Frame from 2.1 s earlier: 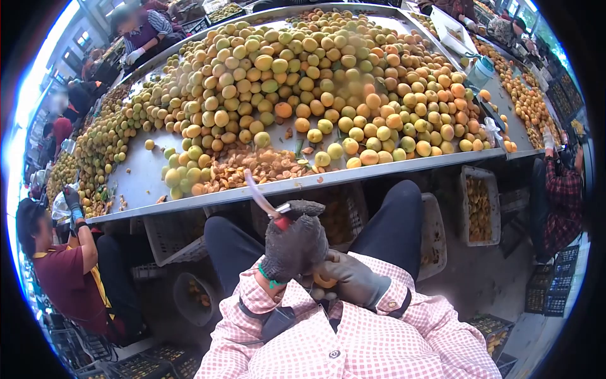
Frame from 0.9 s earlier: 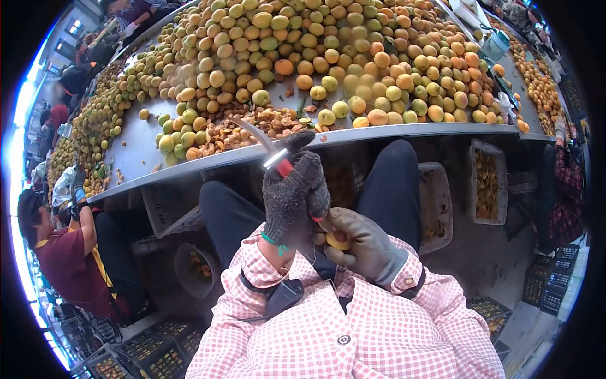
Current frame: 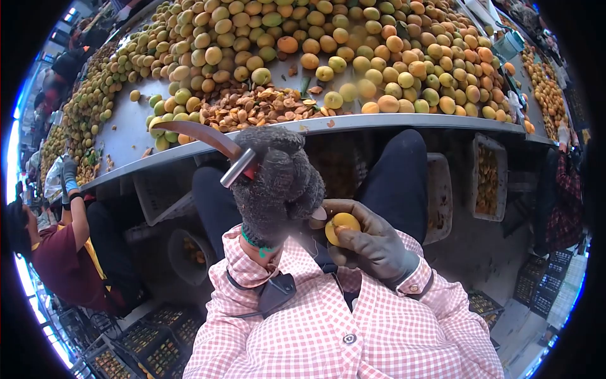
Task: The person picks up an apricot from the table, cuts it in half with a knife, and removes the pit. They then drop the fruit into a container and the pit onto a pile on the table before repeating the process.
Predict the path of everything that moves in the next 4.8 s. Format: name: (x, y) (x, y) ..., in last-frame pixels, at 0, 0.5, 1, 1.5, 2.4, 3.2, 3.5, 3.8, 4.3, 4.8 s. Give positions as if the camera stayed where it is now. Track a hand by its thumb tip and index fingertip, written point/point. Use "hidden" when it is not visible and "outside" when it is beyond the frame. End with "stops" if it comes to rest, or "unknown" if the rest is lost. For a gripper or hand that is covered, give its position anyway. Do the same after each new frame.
curved knife with red handle: (241, 163) (236, 174) (259, 186) (260, 198) (281, 187) (246, 143) (243, 151) (211, 156) (210, 163) (237, 155)
yellow apricot half: (343, 228) (340, 240) (345, 240) (348, 244) (350, 241) (322, 208) (313, 199) (325, 175) (285, 123) hidden
left hand: (277, 158)/(297, 140) (265, 167)/(285, 150) (298, 185)/(317, 165) (300, 196)/(326, 173) (324, 183)/(333, 173) (272, 134)/(283, 136) (267, 138)/(278, 138) (229, 146)/(243, 145) (227, 156)/(234, 152) (258, 151)/(264, 151)
right hand: (341, 230)/(322, 209) (341, 241)/(321, 216) (355, 233)/(328, 224) (357, 241)/(331, 221) (352, 241)/(338, 221) (326, 198)/(313, 196) (309, 197)/(304, 191) (316, 170)/(318, 170) (284, 102)/(279, 114) (336, 100)/(332, 77)

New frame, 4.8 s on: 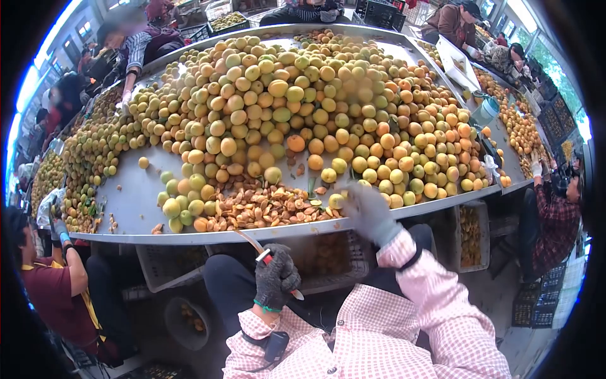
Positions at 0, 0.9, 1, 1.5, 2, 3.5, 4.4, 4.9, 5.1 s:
curved knife with red handle: (263, 255) (348, 265) (346, 260) (357, 277) (355, 279) (346, 296) (342, 284) (336, 283) (344, 295)
yellow-green apricot: (339, 165) (360, 256) (369, 262) (366, 292) (378, 283) (390, 284) (373, 277) (382, 270) (381, 278)
left hand: (282, 253)/(285, 252) (358, 294)/(354, 277) (354, 291)/(351, 276) (342, 295)/(343, 278) (361, 302)/(356, 284) (348, 305)/(348, 287) (342, 294)/(342, 281) (345, 299)/(343, 288) (342, 303)/(345, 289)
right hand: (342, 207)/(339, 187) (369, 248)/(352, 246) (381, 259)/(362, 252) (362, 299)/(358, 279) (376, 298)/(370, 273) (388, 297)/(383, 273) (363, 288)/(363, 262) (370, 288)/(374, 247) (370, 299)/(373, 257)

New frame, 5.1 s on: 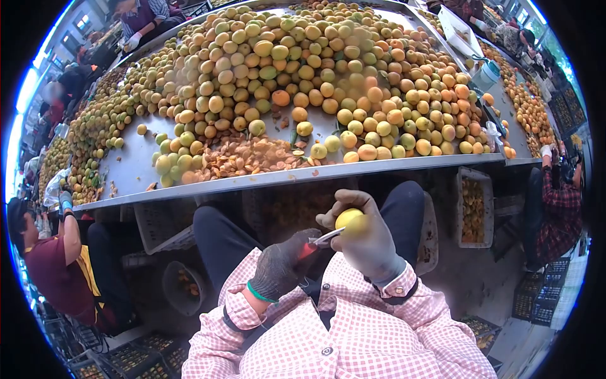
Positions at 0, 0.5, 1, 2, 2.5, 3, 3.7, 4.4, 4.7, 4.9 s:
curved knife with red handle: (314, 244) (314, 240) (321, 228) (290, 228) (319, 231) (301, 205) (295, 202) (289, 198) (286, 188) (279, 190)
yellow-green apricot: (351, 223) (345, 230) (344, 214) (340, 221) (318, 249) (318, 237) (317, 240) (330, 225) (337, 219) (333, 238)
yellow apricot half: hidden hidden hidden hidden hidden hidden hidden (310, 225) (301, 219) (296, 219)
left hand: (313, 253)/(315, 235) (307, 246)/(308, 227) (315, 237)/(315, 222) (308, 256)/(300, 232) (338, 267)/(324, 213) (322, 227)/(316, 207) (328, 231)/(324, 212) (307, 207)/(319, 202) (297, 198)/(296, 194) (292, 201)/(293, 199)
right hand: (333, 243)/(341, 197) (330, 237)/(340, 211) (354, 214)/(330, 199) (360, 204)/(339, 208) (310, 243)/(312, 227) (326, 220)/(320, 220) (320, 224)/(319, 223) (341, 201)/(324, 212) (349, 206)/(337, 201) (330, 232)/(324, 223)

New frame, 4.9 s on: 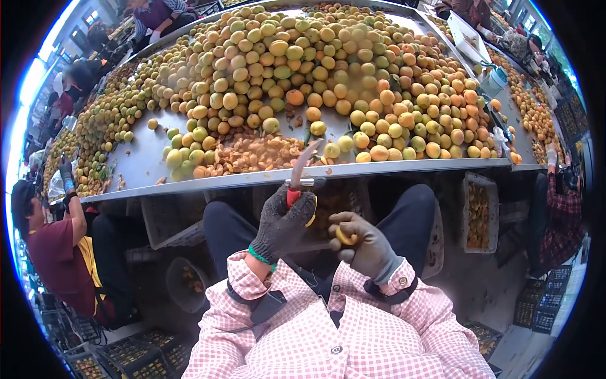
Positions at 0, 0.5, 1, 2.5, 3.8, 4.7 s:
curved knife with red handle: (295, 185) (320, 192) (290, 184) (288, 211) (288, 199) (280, 204)
yellow-green apricot: (347, 235) (331, 249) (316, 267) (339, 258) (336, 254) (333, 255)
left hand: (309, 196)/(309, 194) (327, 214)/(318, 185) (309, 201)/(320, 192) (315, 209)/(330, 210) (302, 213)/(334, 195) (297, 212)/(306, 217)
right hand: (343, 229)/(337, 220) (319, 234)/(312, 240) (318, 243)/(301, 254) (323, 262)/(327, 248) (330, 257)/(323, 240) (322, 255)/(320, 252)

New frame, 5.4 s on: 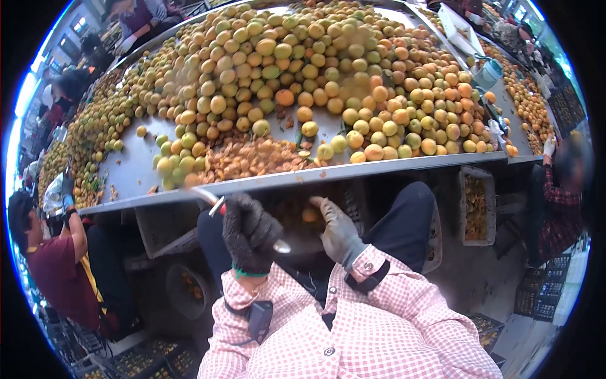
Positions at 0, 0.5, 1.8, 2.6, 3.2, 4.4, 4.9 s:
curved knife with red handle: (219, 205) (241, 211) (321, 236) (329, 258) (313, 211) (335, 239) (336, 250)
orange-yellow apricot: (374, 153) hidden (354, 229) (344, 251) (375, 215) (377, 224) (372, 238)
left hand: (228, 202)/(244, 208) (253, 207)/(265, 212) (330, 263)/(332, 251) (339, 269)/(339, 255) (334, 244)/(335, 222) (339, 255)/(339, 239) (343, 258)/(341, 240)
right hand: (329, 202)/(313, 202) (359, 141)/(357, 123) (369, 213)/(344, 219) (351, 236)/(338, 237) (398, 192)/(368, 192) (356, 246)/(363, 206) (388, 253)/(359, 209)

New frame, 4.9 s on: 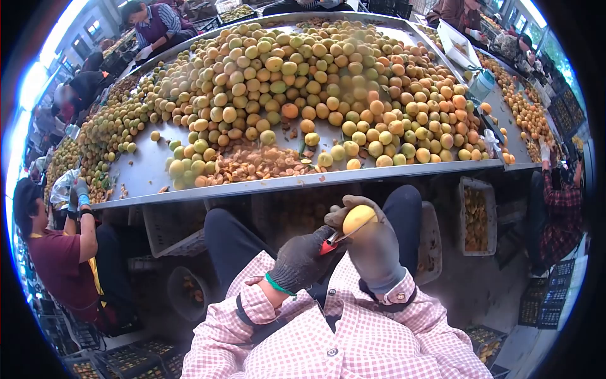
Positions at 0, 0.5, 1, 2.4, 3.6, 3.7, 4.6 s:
curved knife with red handle: (331, 243) (313, 242) (327, 245) (319, 257) (322, 235) (320, 237) (326, 227)
orange-yellow apricot: (360, 222) (367, 204) (369, 222) (362, 232) (347, 209) (342, 211) (342, 232)
left hand: (338, 250)/(336, 234) (328, 253)/(326, 244) (333, 258)/(333, 247) (323, 261)/(327, 244) (325, 243)/(321, 228) (321, 245)/(319, 231) (344, 250)/(331, 206)
right hand: (373, 232)/(349, 199) (379, 206)/(374, 178) (357, 239)/(364, 200) (352, 253)/(356, 215) (367, 203)/(332, 199) (367, 202)/(333, 199) (336, 221)/(332, 218)

